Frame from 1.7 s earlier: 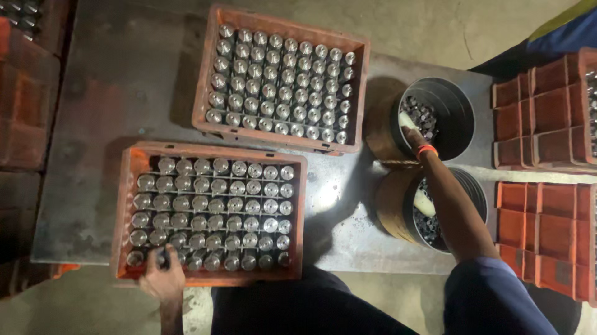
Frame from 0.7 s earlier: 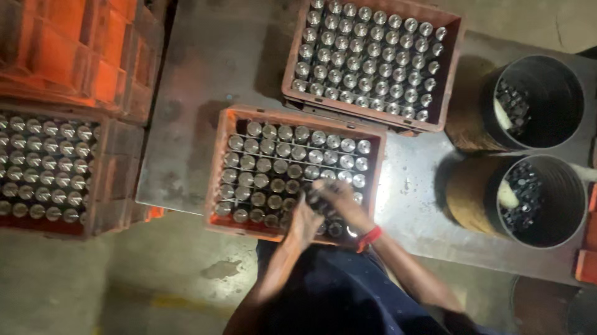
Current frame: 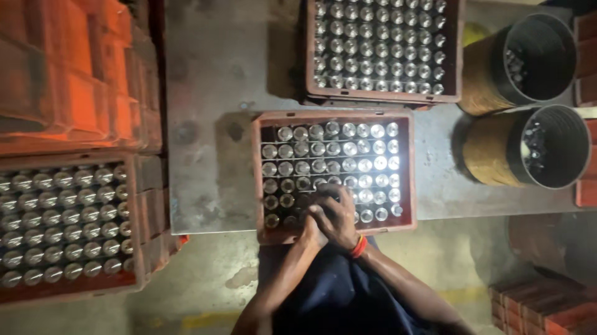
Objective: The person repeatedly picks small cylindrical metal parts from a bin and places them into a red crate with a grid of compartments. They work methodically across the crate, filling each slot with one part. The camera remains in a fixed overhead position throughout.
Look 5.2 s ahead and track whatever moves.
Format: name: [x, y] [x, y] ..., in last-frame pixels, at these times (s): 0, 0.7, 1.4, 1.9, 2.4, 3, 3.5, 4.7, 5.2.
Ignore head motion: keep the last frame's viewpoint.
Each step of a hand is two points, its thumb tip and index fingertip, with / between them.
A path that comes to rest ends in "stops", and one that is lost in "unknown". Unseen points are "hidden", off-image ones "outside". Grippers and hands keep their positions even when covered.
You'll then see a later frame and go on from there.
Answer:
handful of small dark metal parts: [317, 205] [322, 195] [322, 197] [329, 191] [326, 188] [344, 197] [337, 203] [336, 198] [352, 196]
left hand: [316, 191]/[326, 185] [311, 181]/[321, 185] [305, 177]/[316, 182] [323, 168]/[328, 170] [314, 174]/[322, 175] [345, 185]/[347, 188] [331, 187]/[338, 193] [328, 180]/[335, 182] [356, 186]/[354, 181]
right hand: [314, 208]/[318, 203] [342, 158]/[344, 153] [340, 144]/[344, 137] [346, 156]/[344, 151] [344, 135]/[343, 127] [350, 190]/[344, 181] [367, 197]/[364, 190] [364, 184]/[364, 177] [360, 193]/[352, 182]

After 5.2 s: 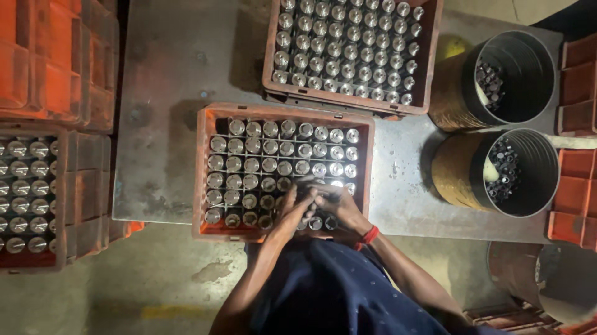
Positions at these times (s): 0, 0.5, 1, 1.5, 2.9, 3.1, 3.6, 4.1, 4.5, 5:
handful of small dark metal parts: [307, 201] [296, 197] [289, 196] [302, 193] [315, 206] [307, 211] [323, 208] [308, 209] [318, 199] [311, 204]
left hand: [311, 191]/[311, 186] [293, 184]/[302, 182] [282, 181]/[294, 183] [294, 170]/[283, 166] [312, 193]/[316, 196] [301, 196]/[308, 199] [324, 197]/[327, 194] [299, 190]/[307, 192] [313, 182]/[317, 176] [306, 185]/[313, 187]
right hand: [315, 199]/[309, 187] [321, 169]/[323, 165] [321, 153]/[326, 148] [305, 188]/[305, 179] [331, 202]/[330, 196] [338, 220]/[336, 207] [330, 206]/[325, 197] [334, 182]/[332, 174] [326, 201]/[324, 193] [333, 165]/[334, 157]

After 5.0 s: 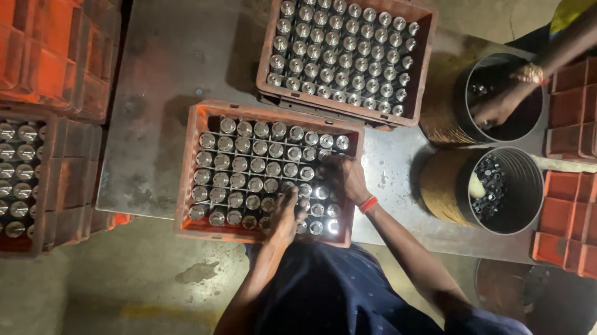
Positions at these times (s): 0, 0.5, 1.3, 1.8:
handful of small dark metal parts: [298, 208] [305, 199] [298, 204] [265, 216]
left hand: [295, 189]/[302, 192] [298, 180]/[303, 177] [297, 187]/[302, 188] [272, 207]/[266, 202]
right hand: [323, 170]/[324, 163] [333, 167]/[331, 156] [334, 146]/[328, 138] [457, 93]/[457, 95]

